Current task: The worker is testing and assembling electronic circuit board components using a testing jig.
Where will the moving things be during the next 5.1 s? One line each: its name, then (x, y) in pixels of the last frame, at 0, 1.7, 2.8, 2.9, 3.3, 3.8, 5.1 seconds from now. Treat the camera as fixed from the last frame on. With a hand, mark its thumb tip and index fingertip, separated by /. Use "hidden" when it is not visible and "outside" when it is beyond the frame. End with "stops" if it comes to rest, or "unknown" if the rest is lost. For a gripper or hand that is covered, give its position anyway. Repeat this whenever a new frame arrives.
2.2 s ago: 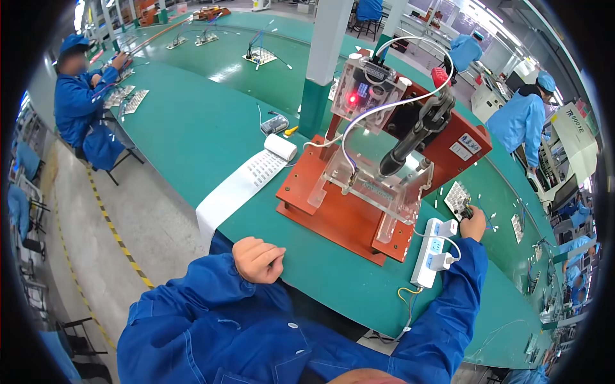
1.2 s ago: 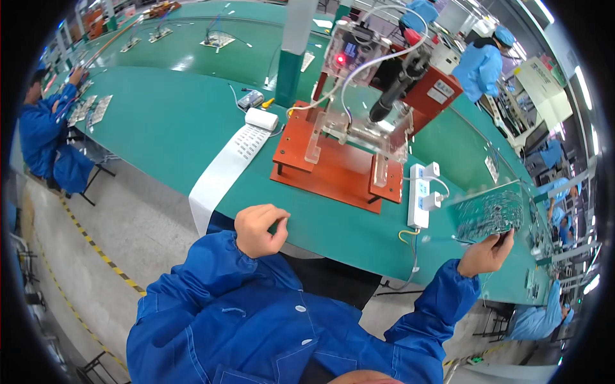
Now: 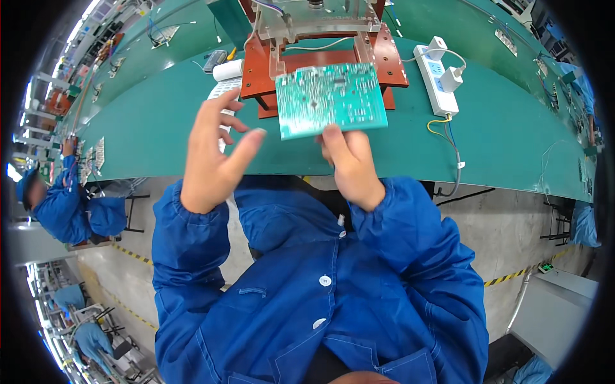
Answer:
circuit board with colored wires: (332, 99) (326, 47) stops
white label strip: (222, 101) (222, 101) (222, 101) (222, 101) (222, 101) (224, 132) (217, 127)
left hand: (265, 144)/(241, 93) outside (244, 107)/(233, 91) (257, 104)/(244, 86) (248, 107)/(224, 86) (233, 121)/(236, 111) (204, 103)/(210, 106)
right hand: (327, 121)/(311, 133) (309, 57)/(305, 85) outside outside outside (242, 128)/(237, 122) (231, 128)/(232, 126)

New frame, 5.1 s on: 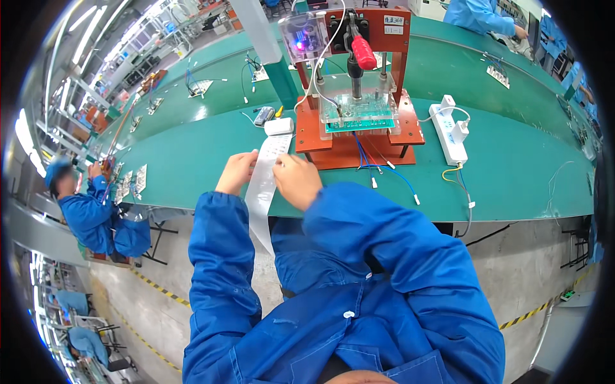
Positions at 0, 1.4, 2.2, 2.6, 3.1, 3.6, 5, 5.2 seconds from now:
circuit board with colored wires: (358, 116) (357, 115) (364, 215) (364, 216) (363, 216) (363, 216) (361, 213) (362, 207)
left hand: (253, 153)/(257, 157) (320, 200)/(323, 199) (355, 238)/(357, 188) (352, 238)/(356, 190) (350, 238)/(356, 190) (352, 238)/(356, 189) (353, 237)/(352, 186) (353, 228)/(347, 177)
right hand: (278, 178)/(278, 176) (386, 124)/(376, 118) (399, 194)/(396, 185) (393, 206)/(396, 204) (392, 207)/(396, 203) (392, 205)/(395, 202) (386, 230)/(387, 187) (381, 236)/(384, 185)

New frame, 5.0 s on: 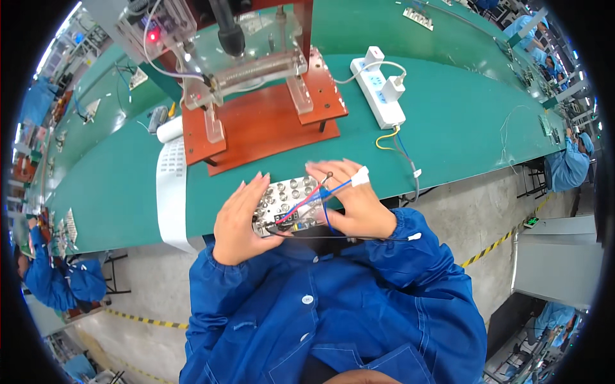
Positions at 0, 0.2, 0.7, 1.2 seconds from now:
circuit board with colored wires: (286, 204) (286, 197) (425, 50) (329, 1)
left hand: (285, 233)/(268, 178) (282, 223)/(259, 170) (232, 213)/(230, 202) (224, 242)/(222, 232)
right hand: (320, 218)/(309, 170) (316, 225)/(306, 168) (420, 63)/(450, 54) (374, 27)/(377, 21)

